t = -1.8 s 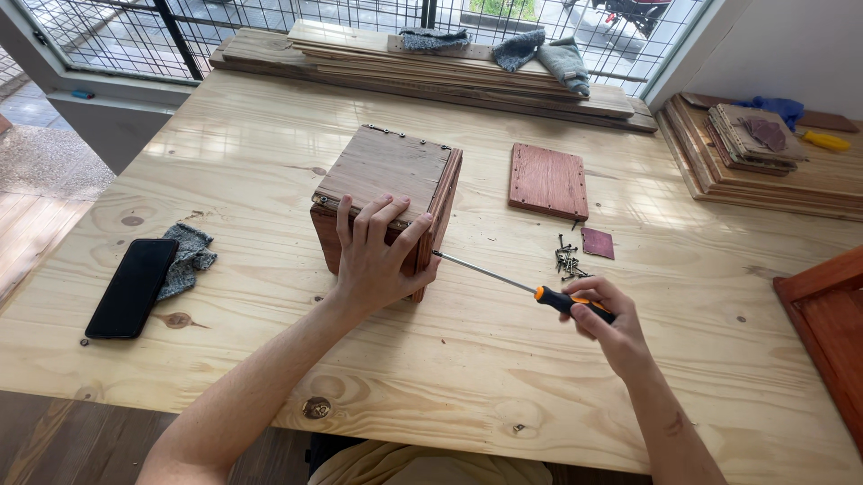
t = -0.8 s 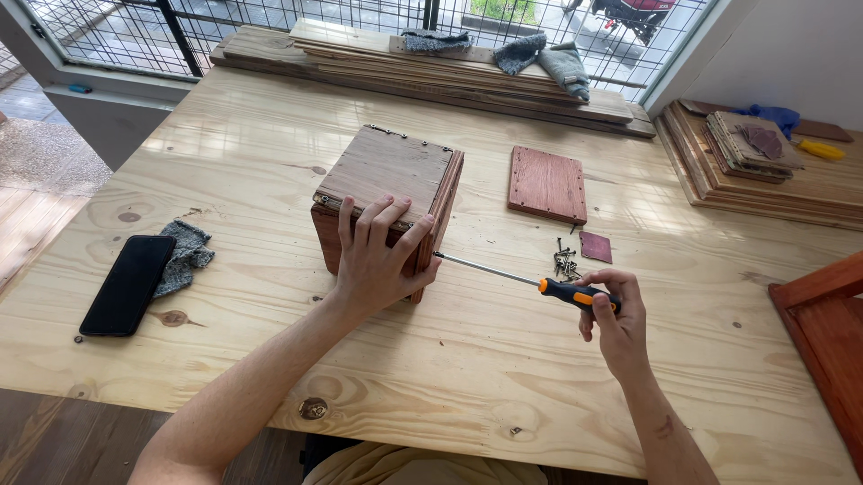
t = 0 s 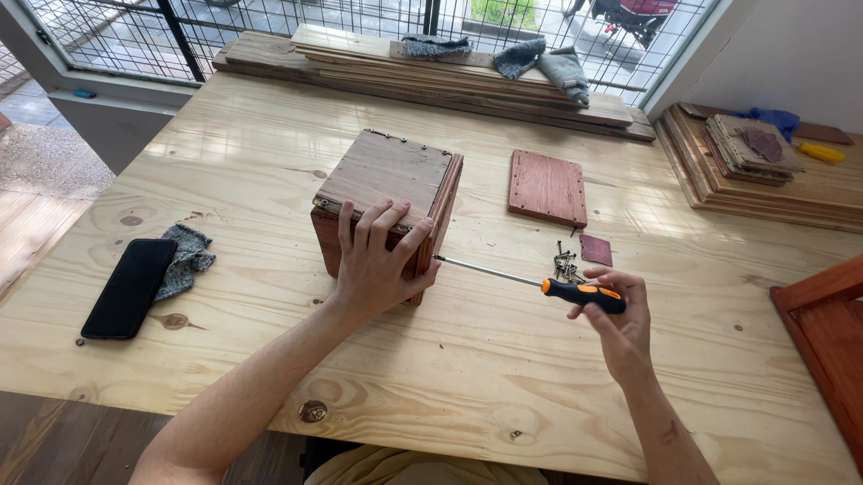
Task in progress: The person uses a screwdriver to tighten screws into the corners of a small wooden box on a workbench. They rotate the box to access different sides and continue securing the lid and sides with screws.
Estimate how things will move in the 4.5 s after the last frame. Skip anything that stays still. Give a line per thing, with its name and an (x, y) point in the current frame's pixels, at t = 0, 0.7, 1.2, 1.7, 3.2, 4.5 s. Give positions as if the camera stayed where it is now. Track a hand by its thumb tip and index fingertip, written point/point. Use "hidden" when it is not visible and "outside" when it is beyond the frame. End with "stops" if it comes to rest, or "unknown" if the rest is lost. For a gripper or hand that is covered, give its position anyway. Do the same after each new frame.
right hand: (589, 304)/(603, 282) (603, 293)/(604, 272) (612, 293)/(612, 272) (591, 307)/(620, 272) (607, 295)/(613, 270) (602, 299)/(612, 275)

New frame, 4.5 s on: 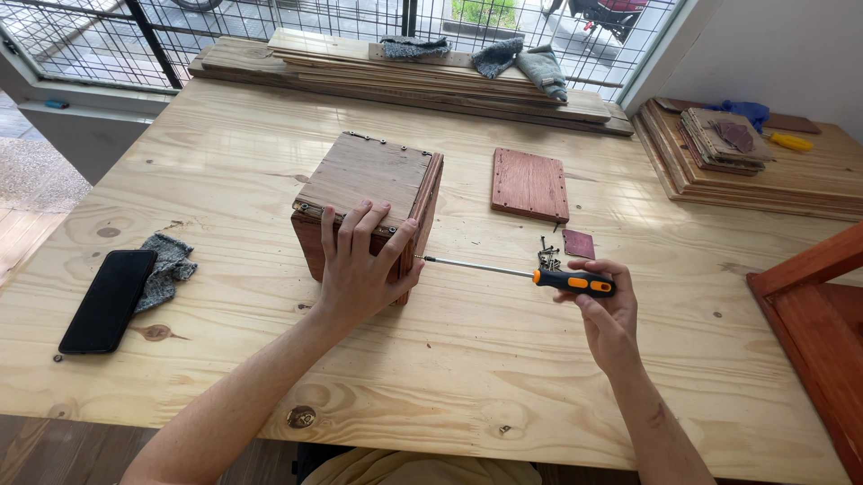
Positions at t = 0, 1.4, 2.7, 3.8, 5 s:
small wooden box: (364, 207) (365, 207) (357, 212) (336, 260) (370, 207)
black and orange screwdriver: (538, 276) (514, 304) (493, 328) (491, 324) (505, 295)
reddish square wooden box panel: (423, 218) (431, 212) (417, 227) (400, 271) (422, 217)
small dark screw: (421, 257) (429, 252) (559, 266) hidden hidden
left hand: (417, 257)/(415, 219) (417, 263)/(419, 259) (542, 287)/(547, 271) (403, 247)/(370, 200) (414, 261)/(384, 222)
right hand: (583, 292)/(593, 268) (547, 291)/(548, 287) (516, 348)/(517, 325) (516, 341)/(512, 322) (532, 307)/(530, 290)

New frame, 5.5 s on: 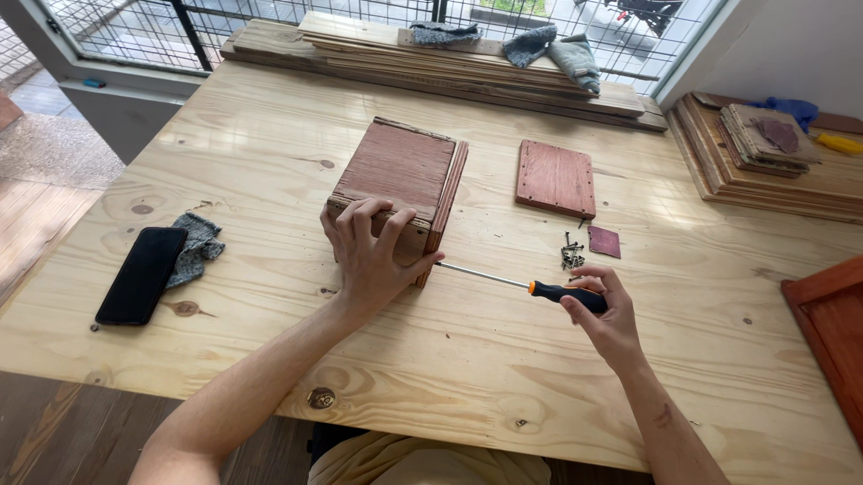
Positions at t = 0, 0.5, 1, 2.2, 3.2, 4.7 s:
left hand: (439, 252)/(413, 211) (438, 255)/(412, 212) (437, 255)/(412, 212) (430, 267)/(446, 241) stops
right hand: (565, 298)/(576, 272) (569, 300)/(590, 264) (586, 280)/(581, 269) (583, 291)/(594, 271) (592, 279)/(580, 275) (590, 281)/(581, 276)

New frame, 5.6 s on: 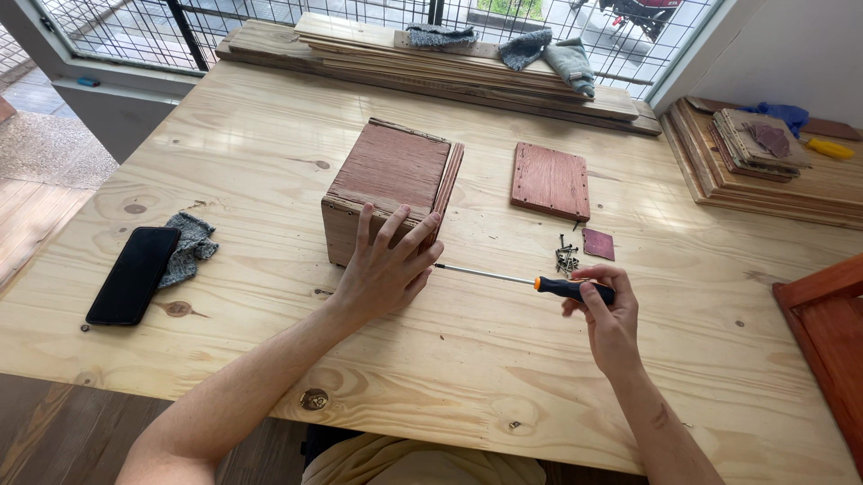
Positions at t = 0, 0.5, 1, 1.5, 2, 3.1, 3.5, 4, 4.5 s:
black and orange screwdriver: (538, 283) (539, 284) (539, 284) (540, 282) (511, 313) (509, 327) (505, 328) (505, 334) (498, 320)
reddish square wooden box panel: (444, 202) (445, 202) (445, 202) (444, 202) (439, 206) (444, 205) (502, 185) (549, 179) (549, 179)
small dark screw: (436, 265) (434, 265) (435, 266) (435, 264) hidden (606, 273) (606, 273) (606, 273) hidden
left hand: (427, 268)/(442, 243) (428, 268)/(442, 243) (427, 268)/(442, 245) (429, 265)/(433, 255) (433, 266)/(430, 263) (458, 213)/(488, 177) (499, 178)/(518, 150) (532, 216)/(536, 187) (401, 220)/(374, 181)
right hand: (588, 285)/(589, 274) (595, 280)/(592, 266) (582, 296)/(593, 268) (584, 286)/(593, 269) (541, 337)/(536, 313) (533, 357)/(528, 332) (530, 359)/(527, 332) (528, 361)/(526, 336) (516, 342)/(516, 326)

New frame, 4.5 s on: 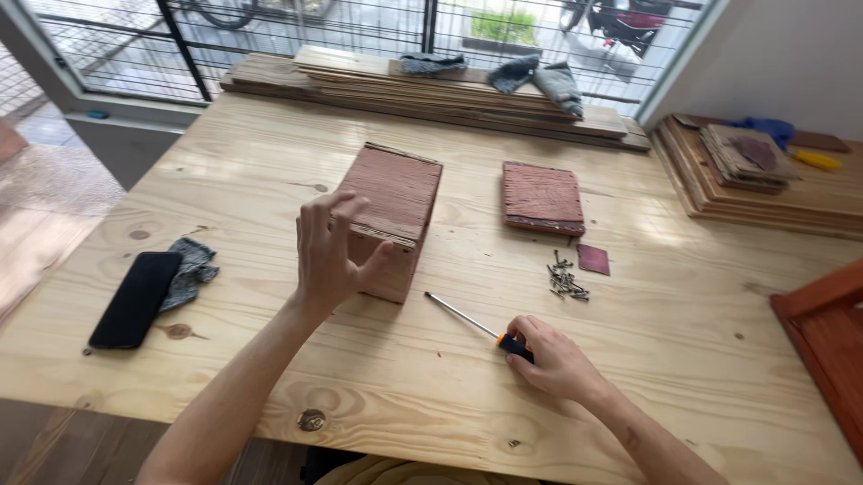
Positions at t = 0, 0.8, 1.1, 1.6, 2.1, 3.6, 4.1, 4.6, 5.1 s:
small wooden box: (382, 220) (383, 222) (387, 224) (363, 217) (382, 220) (370, 234) stops
black and orange screwdriver: (494, 335) (490, 315) (492, 315) (492, 314) (493, 314) (513, 321) stops
left hand: (392, 239)/(366, 203) (368, 250)/(356, 209) (378, 260)/(372, 224) (364, 234)/(344, 213) (412, 268)/(403, 240) (425, 279)/(403, 265) (414, 298)/(413, 255) (415, 307)/(438, 270) (418, 316)/(423, 309)
right hand: (512, 357)/(512, 342) (507, 336)/(506, 322) (514, 338)/(508, 323) (518, 338)/(508, 320) (517, 341)/(511, 320) (530, 332)/(529, 316) (525, 333)/(524, 318) (525, 333)/(524, 319) (532, 335)/(530, 323)

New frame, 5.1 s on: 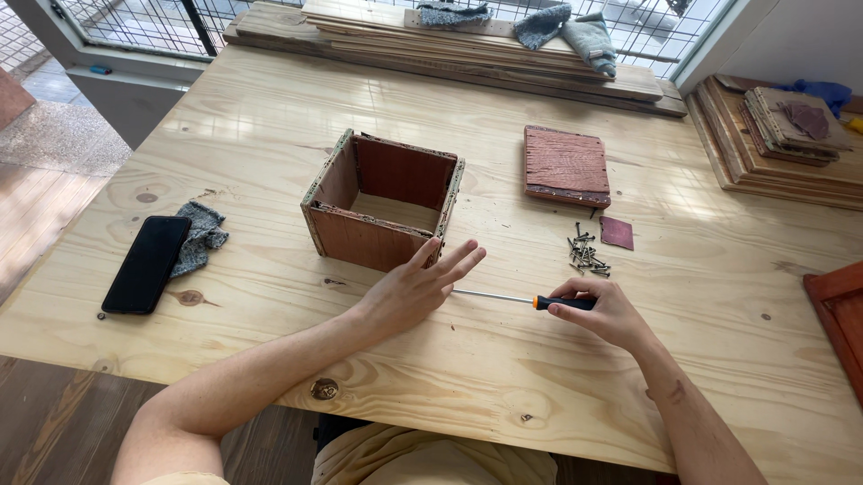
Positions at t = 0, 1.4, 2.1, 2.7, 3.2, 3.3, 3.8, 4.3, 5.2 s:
small wooden box: (383, 203) (383, 200) (382, 202) (379, 198) (383, 196) (390, 197) (398, 193) stops
left hand: (434, 288)/(440, 282) (427, 281)/(456, 228) (430, 273)/(452, 225) (430, 269)/(452, 222) (435, 266)/(457, 220) (433, 268)/(453, 225) (430, 283)/(452, 231) (430, 277)/(457, 227) (434, 276)/(460, 230)
right hand: (552, 311)/(550, 298) (547, 309)/(543, 297) (549, 306)/(546, 295) (548, 302)/(545, 291) (547, 302)/(544, 292) (550, 302)/(548, 301) (550, 306)/(545, 322) (551, 308)/(541, 319) (550, 312)/(542, 312)

